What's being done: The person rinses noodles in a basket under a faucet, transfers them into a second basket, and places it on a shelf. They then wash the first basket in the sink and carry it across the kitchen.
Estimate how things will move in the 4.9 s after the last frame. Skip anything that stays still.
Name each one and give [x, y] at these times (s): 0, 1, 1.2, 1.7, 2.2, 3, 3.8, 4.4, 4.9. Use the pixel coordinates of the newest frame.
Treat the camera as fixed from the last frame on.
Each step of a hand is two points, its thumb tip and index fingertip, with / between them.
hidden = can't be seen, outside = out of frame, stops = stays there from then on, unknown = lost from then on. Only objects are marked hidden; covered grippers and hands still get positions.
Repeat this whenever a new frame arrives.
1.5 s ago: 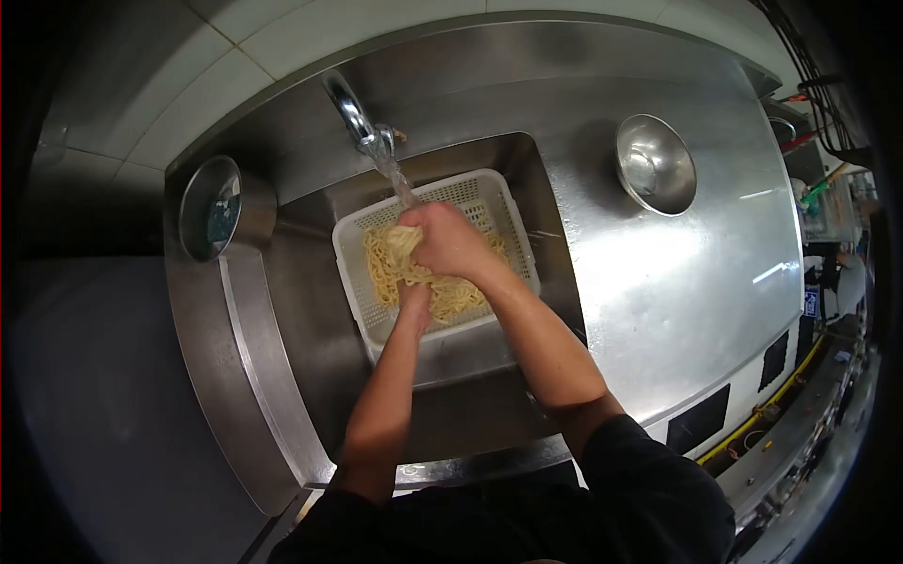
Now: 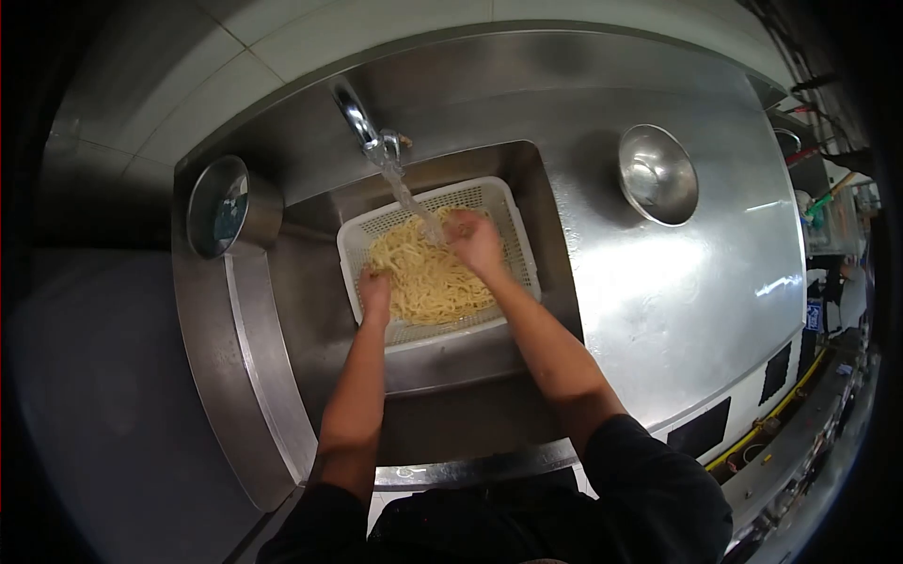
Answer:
left hand: [392, 256]/[382, 257] [405, 243]/[415, 241] [394, 258]/[384, 252] [428, 249]/[424, 247] [420, 249]/[422, 244] [452, 289]/[445, 273] [418, 211]/[431, 213] [426, 373]/[428, 366] [414, 346]/[412, 329]
right hand: [440, 229]/[445, 210] [399, 245]/[384, 231] [416, 258]/[401, 232] [425, 265]/[428, 239] [407, 240]/[401, 221] [451, 282]/[453, 263] [420, 214]/[423, 218] [391, 216]/[411, 219] [408, 253]/[416, 254]

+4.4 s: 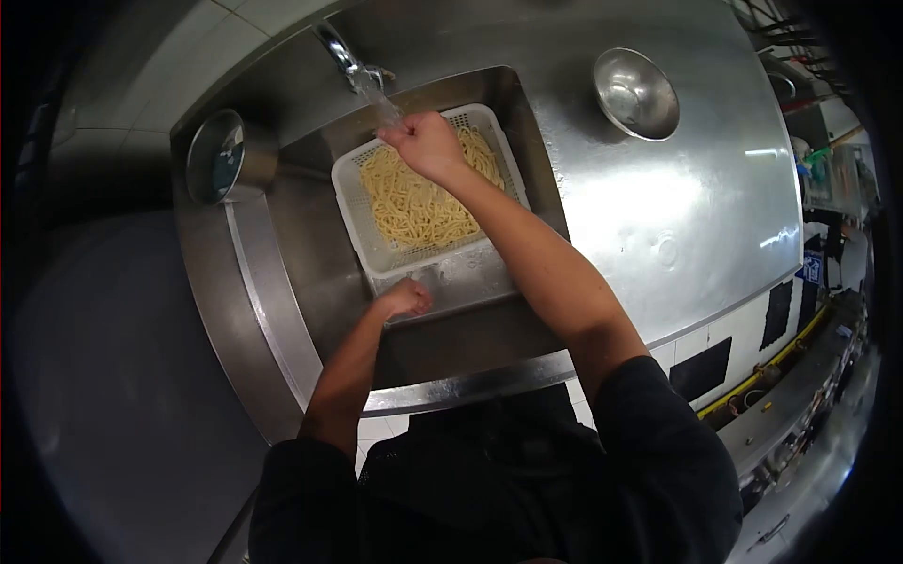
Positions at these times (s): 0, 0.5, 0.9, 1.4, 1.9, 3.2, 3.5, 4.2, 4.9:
large white plastic basket: [429, 192] [429, 192] [429, 192] [429, 192] [429, 192] [419, 176] [442, 173] [423, 193] [403, 192]
pile of yellow noodles: [423, 197] [423, 197] [423, 197] [423, 197] [423, 197] [430, 183] [437, 180] [431, 198] [408, 199]
left hand: [424, 296]/[426, 290] [413, 276]/[410, 260] [438, 293]/[439, 289] [421, 113]/[418, 126] [387, 116]/[384, 125] [291, 231]/[312, 221] [303, 226]/[327, 229] [280, 269]/[298, 257] [286, 267]/[301, 258]
right hand: [379, 134]/[398, 137] [398, 172]/[406, 173] [375, 138]/[388, 143] [452, 149]/[455, 143] [394, 149]/[403, 145] [550, 133]/[557, 130] [578, 131]/[584, 127] [556, 142]/[565, 136] [531, 127]/[540, 124]

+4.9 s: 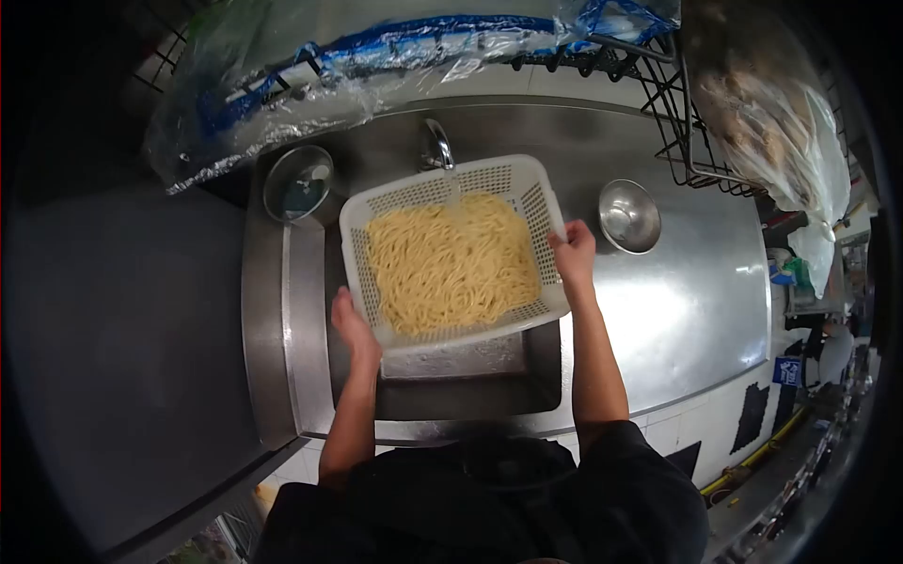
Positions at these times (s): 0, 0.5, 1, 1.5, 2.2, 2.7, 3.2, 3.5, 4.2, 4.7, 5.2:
large white plastic basket: [454, 257] [503, 226] [506, 225] [495, 242] [470, 258] [479, 257] [489, 265] [474, 235] [473, 255] [520, 202] [532, 168]
pile of yellow noodles: [451, 265] [499, 232] [503, 225] [494, 247] [473, 257] [480, 256] [486, 265] [470, 239] [470, 262] [526, 202] [527, 169]
left hand: [340, 289]/[353, 286] [384, 224]/[397, 226] [401, 218]/[402, 232] [400, 248]/[395, 264] [530, 315]/[538, 317] [414, 210]/[397, 198] [404, 277]/[399, 282] [397, 262]/[393, 260] [398, 277]/[396, 284] [415, 225]/[412, 248] [413, 183]/[406, 208]
right hand: [550, 231]/[557, 230] [607, 223]/[612, 224] [600, 238]/[606, 245] [578, 239]/[584, 235] [548, 244]/[568, 229] [537, 292]/[534, 302] [563, 266]/[564, 254] [548, 220]/[542, 212] [555, 255]/[556, 251] [624, 227]/[626, 216] [639, 203]/[642, 194]

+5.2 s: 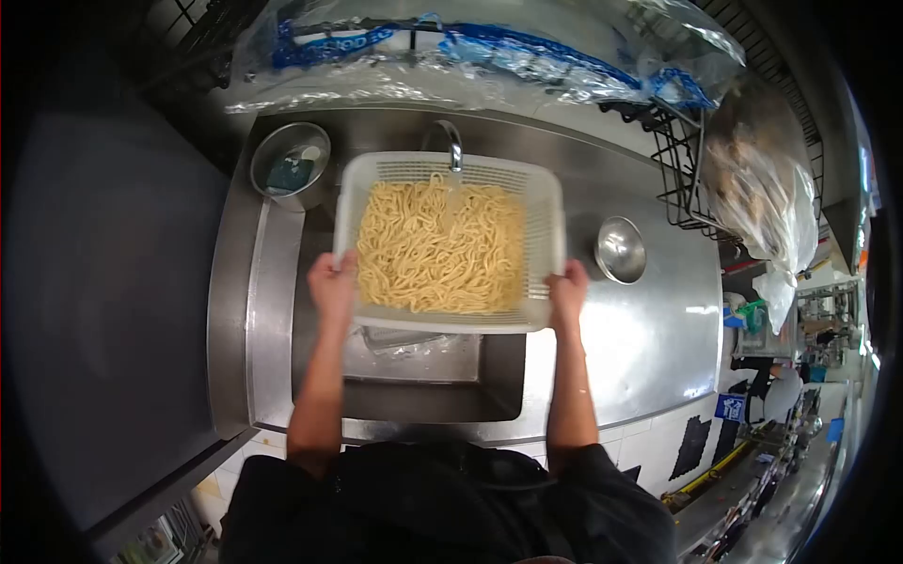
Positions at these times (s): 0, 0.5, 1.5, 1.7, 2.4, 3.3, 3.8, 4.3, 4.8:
large white plastic basket: [449, 243] [469, 261] [405, 249] [455, 241] [412, 283] [404, 301] [423, 292] [450, 293] [441, 292]
pile of yellow noodles: [440, 247] [462, 268] [399, 257] [454, 250] [403, 291] [395, 305] [411, 300] [435, 298] [427, 299]
left hand: [349, 248]/[342, 269] [364, 268]/[358, 289] [305, 280]/[307, 294] [355, 255]/[344, 278] [327, 302]/[319, 317] [345, 312]/[338, 309] [327, 273]/[345, 286] [321, 233]/[354, 267] [329, 235]/[353, 271]
right hand: [549, 275]/[554, 267] [561, 285]/[568, 276] [515, 258]/[519, 252] [560, 265]/[565, 259] [504, 290]/[509, 290] [455, 269]/[466, 253] [526, 311]/[531, 298] [582, 319]/[591, 314] [566, 303]/[577, 306]

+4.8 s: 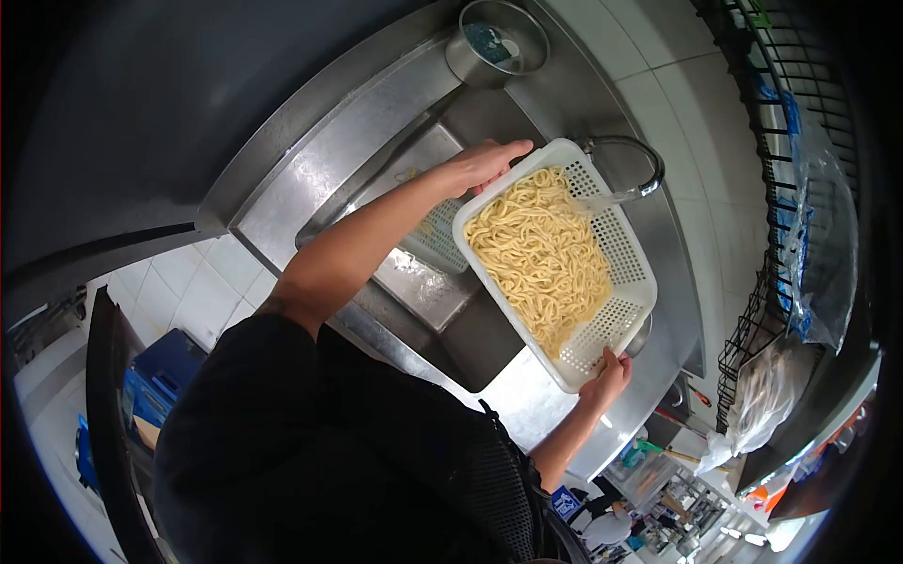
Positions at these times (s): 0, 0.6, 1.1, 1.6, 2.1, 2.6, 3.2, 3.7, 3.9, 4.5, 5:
large white plastic basket: [555, 264] [552, 251] [549, 299] [559, 316] [562, 327] [559, 327] [560, 334] [558, 323] [559, 315] stops
pile of yellow noodles: [538, 258] [539, 246] [536, 293] [545, 316] [550, 328] [548, 326] [553, 340] [547, 323] [545, 314] [544, 307] [546, 305]
small white slotted basket: [436, 237] [436, 237] [436, 237] [445, 221] [443, 221] [430, 236] stops
left hand: [531, 140]/[509, 182] [515, 153]/[512, 174] [514, 220]/[500, 238] [413, 211]/[410, 213] [417, 209]/[401, 204] [403, 218]/[393, 212] [404, 183]/[406, 183] [511, 207]/[512, 205] [536, 221]/[538, 220] [629, 254]/[628, 252] [487, 189]/[486, 187]
right hand: [609, 345]/[615, 353] [612, 320]/[616, 329] [603, 362]/[605, 367] stops

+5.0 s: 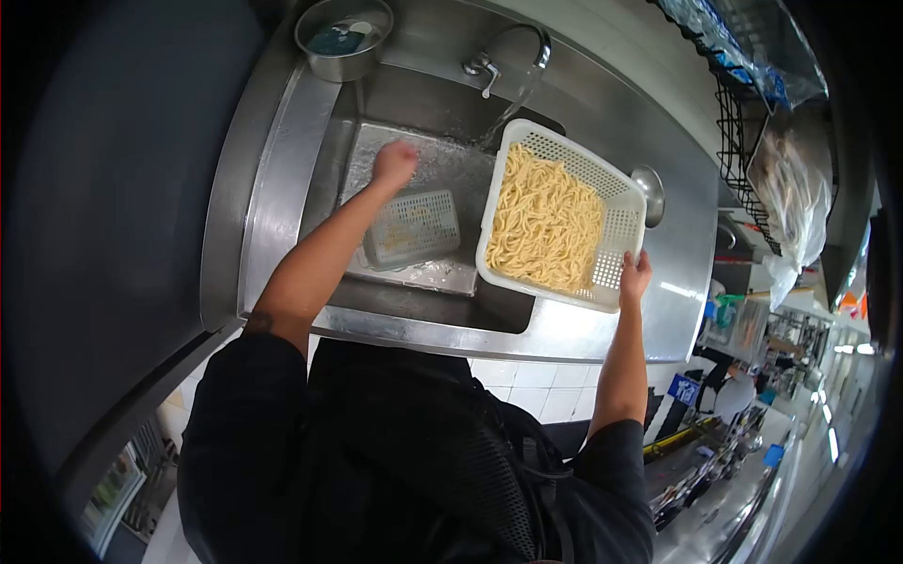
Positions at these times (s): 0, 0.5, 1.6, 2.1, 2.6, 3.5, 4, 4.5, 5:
large white plastic basket: [560, 217] [562, 219] [562, 219] [559, 220] [554, 224] [554, 229] [554, 223] [557, 222] [485, 166]
pile of yellow noodles: [545, 220] [546, 223] [548, 226] [543, 223] [540, 224] [540, 228] [540, 223] [540, 224] [472, 170]
small white slotted basket: [412, 230] [414, 228] [413, 253] [388, 237] [407, 144] [584, 140] [430, 181] [442, 208] hidden
left hand: [418, 154]/[417, 153] [383, 221]/[374, 201] [419, 211]/[409, 203] [393, 178]/[382, 192] [419, 59]/[401, 83] [556, 104]/[541, 103] [416, 166]/[408, 163] [501, 132]/[500, 137] [382, 122]/[384, 128]
right hand: [628, 249]/[635, 241] [628, 251]/[633, 243] [626, 257]/[632, 250] [628, 257]/[634, 250] [630, 259]/[640, 250] [628, 256]/[638, 250] [627, 256]/[634, 246] [626, 253]/[632, 245] [577, 187]/[583, 186]

